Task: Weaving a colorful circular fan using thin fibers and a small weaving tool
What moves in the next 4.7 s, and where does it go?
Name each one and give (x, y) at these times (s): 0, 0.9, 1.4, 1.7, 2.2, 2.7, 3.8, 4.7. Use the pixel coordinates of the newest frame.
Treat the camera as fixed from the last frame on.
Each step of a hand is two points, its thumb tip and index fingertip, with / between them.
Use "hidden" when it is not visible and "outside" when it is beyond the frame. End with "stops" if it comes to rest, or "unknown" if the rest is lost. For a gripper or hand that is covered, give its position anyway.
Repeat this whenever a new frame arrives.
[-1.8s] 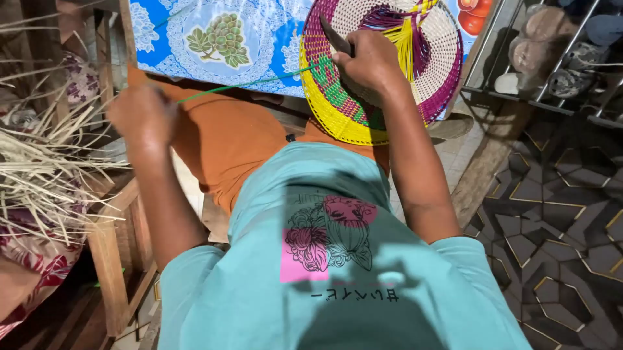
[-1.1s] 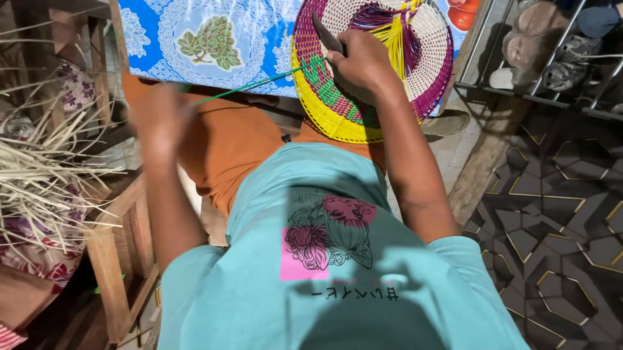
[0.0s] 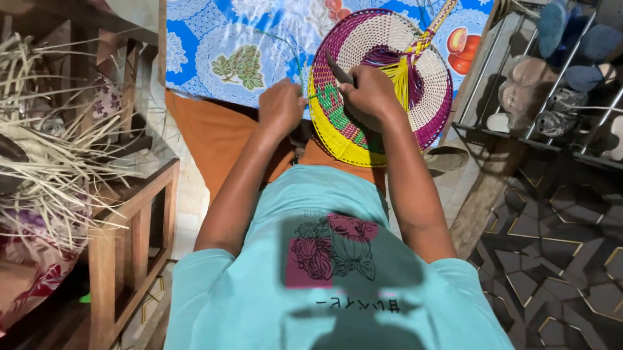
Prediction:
thin green fiber strip: (300, 78) (307, 98) (292, 104) (308, 84) (283, 104) (301, 101) stops
left hand: (304, 103)/(298, 104) (295, 104)/(287, 104) (280, 113)/(255, 119) (314, 97)/(297, 98) (267, 108)/(255, 117) (298, 109)/(273, 113) (302, 101)/(288, 110) (297, 100)/(288, 109)

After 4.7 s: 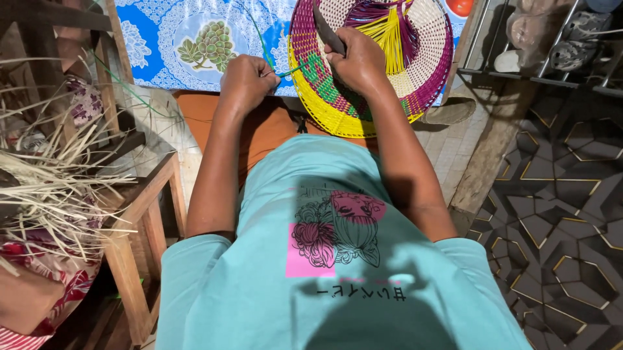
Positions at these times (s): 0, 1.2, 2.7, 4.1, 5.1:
small dark knife: (331, 37) hidden (327, 59) (360, 17) (330, 29)
thin green fiber strip: (281, 74) (292, 71) (309, 72) (210, 122) hidden
left hand: (277, 78)/(269, 90) (293, 78)/(276, 82) (322, 71)/(305, 92) (297, 61)/(304, 55) (302, 72)/(279, 60)
right hand: (329, 54)/(330, 52) (346, 91)/(321, 67) (308, 73)/(311, 58) (347, 32)/(365, 41) (320, 42)/(342, 46)

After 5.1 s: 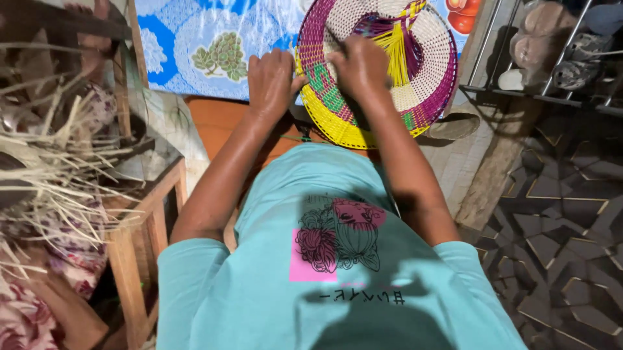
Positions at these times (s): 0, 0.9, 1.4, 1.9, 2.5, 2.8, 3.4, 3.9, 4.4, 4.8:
thin green fiber strip: hidden (310, 71) (295, 77) (248, 90) (302, 74) (240, 92) (302, 71) (266, 89) (292, 77) (268, 89)
left hand: (309, 81)/(287, 69) (300, 75)/(287, 83) (278, 86)/(276, 95) (157, 114)/(160, 123) (295, 76)/(282, 86) (168, 115)/(166, 126) (298, 71)/(287, 84) (222, 87)/(205, 102) (266, 84)/(260, 95) (237, 83)/(225, 98)
right hand: (327, 54)/(348, 58) (330, 62)/(339, 63) (317, 65)/(338, 60) (327, 61)/(340, 64) (328, 58)/(345, 62) (328, 57)/(344, 62) (328, 58)/(338, 60) (315, 64)/(340, 64) (330, 58)/(342, 61) (318, 65)/(342, 64)

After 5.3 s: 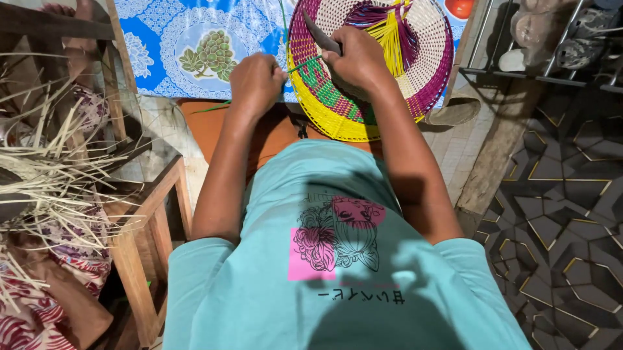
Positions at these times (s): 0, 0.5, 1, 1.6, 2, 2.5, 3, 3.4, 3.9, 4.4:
colorful round woven fan: (370, 55) (371, 56) (371, 56) (371, 57) (371, 57) (363, 56) (363, 58) (363, 57) (364, 54) (358, 60)
small dark knife: (323, 39) (325, 40) (325, 39) (325, 41) (324, 38) hidden hidden hidden hidden (321, 87)
thin green fiber strip: (293, 69) (266, 83) (262, 86) (261, 87) (261, 88) (286, 73) (284, 71) (290, 70) (229, 112) (226, 129)
left hand: (284, 71)/(275, 86) (246, 89)/(240, 101) (236, 94)/(227, 107) (227, 98)/(226, 108) (243, 95)/(229, 109) (299, 72)/(276, 76) (291, 67)/(277, 78) (295, 65)/(288, 78) (304, 83)/(302, 91) (318, 95)/(313, 114)
right hand: (324, 53)/(333, 52) (324, 55)/(336, 54) (325, 55)/(335, 55) (324, 55)/(336, 58) (318, 48)/(335, 55) (341, 93)/(321, 68) (340, 91)/(320, 67) (336, 90)/(319, 70) (324, 82)/(325, 77) (312, 100)/(322, 107)

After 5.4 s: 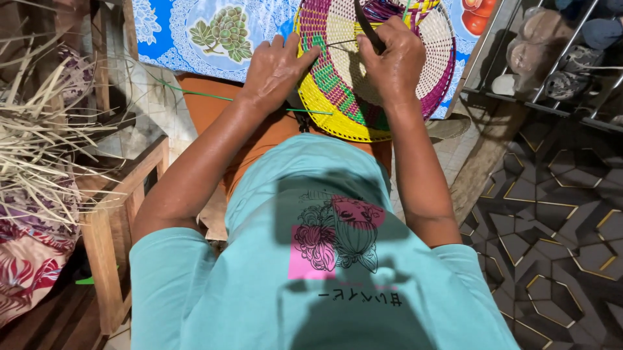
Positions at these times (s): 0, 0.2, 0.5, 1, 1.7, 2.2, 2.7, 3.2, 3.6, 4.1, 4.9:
small dark knife: (370, 31) (375, 29) (380, 34) (378, 22) (335, 25) (335, 26) (333, 27) (340, 30) stops
thin green fiber strip: (341, 43) (341, 43) (343, 45) (342, 41) (306, 52) (307, 55) (245, 62) (311, 58) (243, 83) (314, 60) (318, 60)
left hand: (301, 56)/(318, 44) (299, 56)/(317, 44) (301, 55)/(318, 44) (297, 53)/(317, 43) (282, 56)/(277, 65) (296, 53)/(289, 66) (87, 100)/(97, 102) (295, 56)/(282, 69) (157, 115)/(145, 124) (301, 65)/(289, 75) (311, 63)/(289, 75)
right hand: (362, 34)/(372, 50) (364, 33)/(371, 43) (367, 39)/(380, 57) (362, 34)/(377, 34) (336, 39)/(350, 45) (333, 42)/(348, 44) (329, 40)/(345, 47) (340, 44)/(354, 52) stops

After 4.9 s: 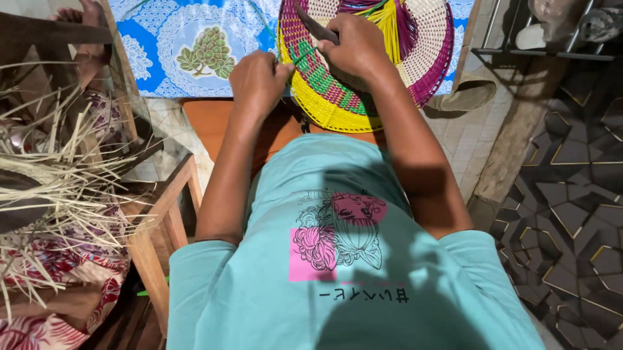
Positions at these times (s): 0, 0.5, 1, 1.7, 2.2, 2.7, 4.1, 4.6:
thin green fiber strip: (297, 60) (248, 88) (296, 60) (273, 76) (266, 78) (279, 75) (303, 43) (303, 39)
left hand: (291, 65)/(270, 82) (209, 114)/(209, 127) (286, 64)/(277, 78) (258, 82)/(255, 91) (246, 87)/(242, 99) (268, 90)/(252, 106) (305, 52)/(286, 61) (296, 48)/(294, 59)
right hand: (318, 43)/(334, 43) (318, 44)/(332, 47) (319, 43)/(332, 43) (319, 44)/(332, 42) (319, 44)/(334, 45) (320, 50)/(323, 45) (317, 49)/(327, 43) (317, 49)/(318, 46)

